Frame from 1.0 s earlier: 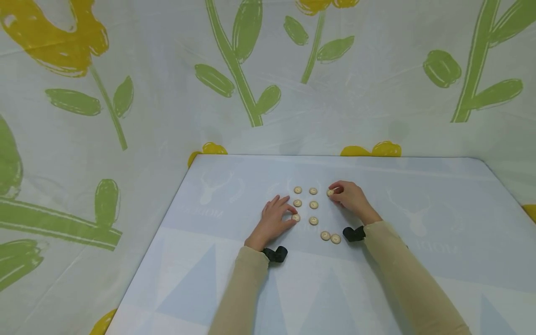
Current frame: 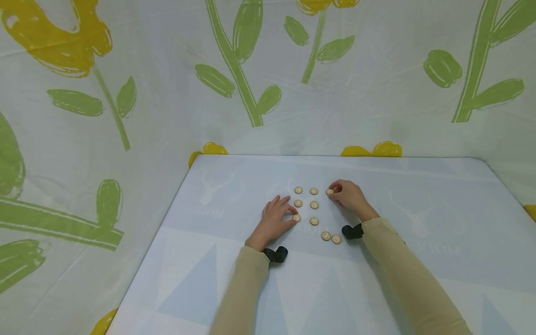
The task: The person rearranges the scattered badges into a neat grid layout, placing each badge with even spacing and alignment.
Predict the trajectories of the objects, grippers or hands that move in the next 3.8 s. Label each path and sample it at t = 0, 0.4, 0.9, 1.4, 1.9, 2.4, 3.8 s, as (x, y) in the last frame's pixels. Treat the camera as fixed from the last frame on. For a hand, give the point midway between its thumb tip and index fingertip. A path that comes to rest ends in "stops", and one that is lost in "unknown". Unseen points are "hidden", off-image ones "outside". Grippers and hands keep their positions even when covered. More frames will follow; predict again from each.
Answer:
right hand: (329, 193) (329, 193) (330, 193) (330, 192) (330, 193) (330, 193) (334, 203)

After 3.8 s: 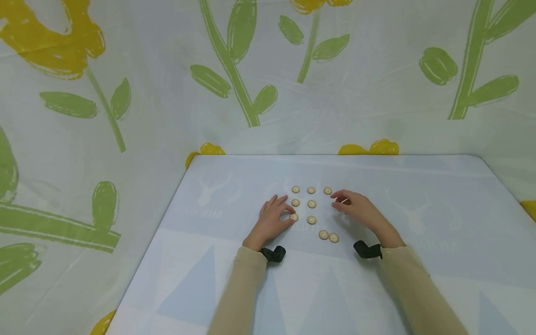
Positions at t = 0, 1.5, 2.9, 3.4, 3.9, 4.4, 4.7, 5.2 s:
round cream badge: (323, 234) (323, 234) (324, 235) (324, 231) (326, 225) (327, 220) (326, 217) (328, 214)
right hand: (331, 202) (323, 235) (322, 237) (322, 234) (323, 228) (326, 222) (325, 219) (326, 215)

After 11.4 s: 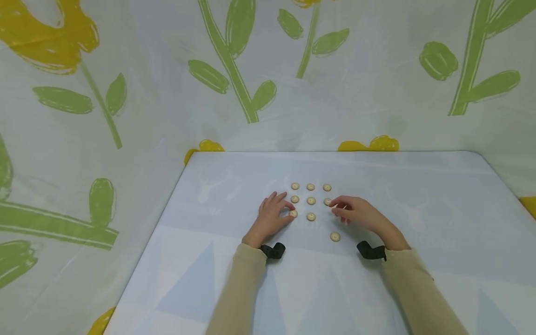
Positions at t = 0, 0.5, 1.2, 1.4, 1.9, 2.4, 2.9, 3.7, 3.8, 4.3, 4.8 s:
round cream badge: (335, 236) (335, 236) (334, 236) (334, 237) (334, 236) (335, 233) (335, 227) (333, 221) (333, 221) (330, 218) (329, 219)
right hand: (330, 210) (335, 223) (333, 238) (333, 239) (334, 237) (332, 235) (333, 230) (330, 224) stops

